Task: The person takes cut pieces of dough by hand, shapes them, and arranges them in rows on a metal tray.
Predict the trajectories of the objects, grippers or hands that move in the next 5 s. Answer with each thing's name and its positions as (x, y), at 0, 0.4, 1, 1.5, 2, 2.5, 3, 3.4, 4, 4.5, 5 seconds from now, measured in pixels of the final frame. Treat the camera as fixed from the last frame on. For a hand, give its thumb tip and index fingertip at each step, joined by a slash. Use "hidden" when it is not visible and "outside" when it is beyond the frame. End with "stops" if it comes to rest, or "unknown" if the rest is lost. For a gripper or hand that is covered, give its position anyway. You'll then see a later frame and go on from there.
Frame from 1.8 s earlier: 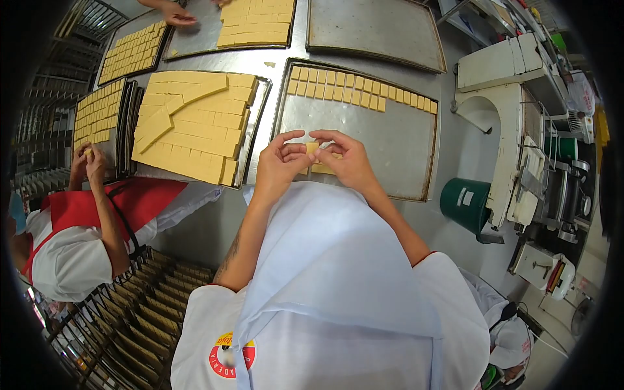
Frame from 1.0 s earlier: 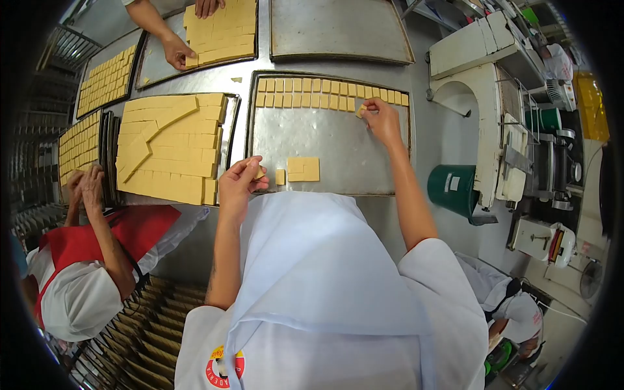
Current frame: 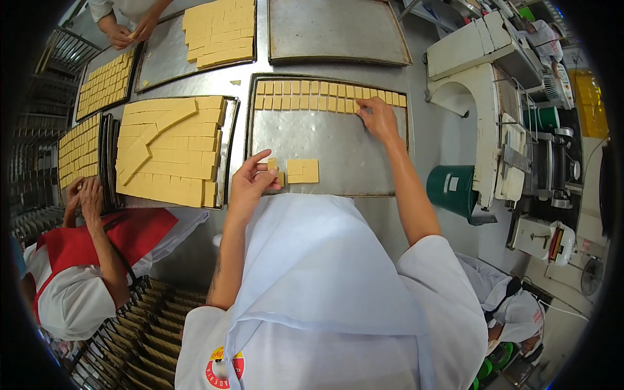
small rectangular dough piece: (272, 166) (304, 155) (369, 117) (365, 108) stops
small rectangular dough piece: (282, 179) (282, 179) (282, 179) (282, 179) (282, 179) (282, 179) (282, 178) (276, 179) (287, 159) (292, 162) (368, 118)
small rectangular dough piece: (279, 179) (279, 179) (279, 179) (279, 179) (279, 179) (279, 179) (280, 178) (272, 180) (283, 160) (284, 162) (261, 167)
left hand: (274, 171)/(270, 153) (303, 172)/(296, 142) (269, 175)/(267, 160) (270, 177)/(268, 161) (271, 177)/(269, 162) (269, 177)/(268, 163) (286, 184)/(279, 171) (277, 181)/(272, 172) (284, 167)/(280, 147) (284, 167)/(280, 147) (266, 170)/(266, 161)
right hand: (360, 111)/(360, 102) (313, 153)/(310, 143) (372, 123)/(375, 114) (366, 115)/(370, 108) (367, 112)/(368, 106) (367, 110)/(365, 103) (292, 141)/(282, 129) (249, 104)/(248, 87) (292, 162)/(284, 145) (294, 166)/(286, 147) (367, 120)/(367, 114)

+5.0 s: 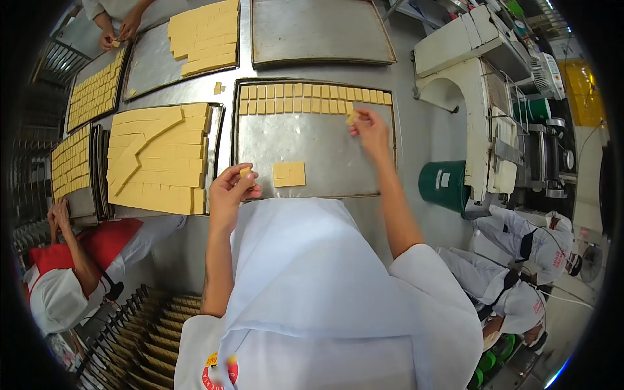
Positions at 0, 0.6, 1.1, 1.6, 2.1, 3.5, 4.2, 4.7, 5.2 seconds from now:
small rectangular dough piece: (246, 173) (248, 176) (253, 174) (269, 170) (367, 113) stops
short scored dough strip: (281, 175) (281, 175) (281, 175) (281, 175) (281, 175) (281, 175) (271, 176) (265, 168) (266, 174)
square dough piece: (296, 168) (296, 168) (296, 168) (296, 168) (296, 168) (296, 168) (293, 167) (302, 183) (332, 150)
square dough piece: (297, 179) (297, 179) (297, 179) (297, 179) (297, 179) (297, 179) (295, 180) (301, 192) (306, 170)
left hand: (251, 175)/(251, 166) (254, 178)/(254, 170) (259, 175)/(260, 167) (272, 173)/(267, 152) (285, 176)/(281, 156) (286, 189)/(290, 161) (275, 185)/(271, 157) (287, 175)/(281, 160) (310, 162)/(309, 154)
right hand: (351, 121)/(351, 114) (361, 113)/(362, 105) (361, 116)/(361, 104) (351, 117)/(351, 106) (370, 111)/(370, 106) (367, 113)/(367, 104) (297, 174)/(290, 157) (300, 194)/(303, 175) (336, 152)/(326, 139)

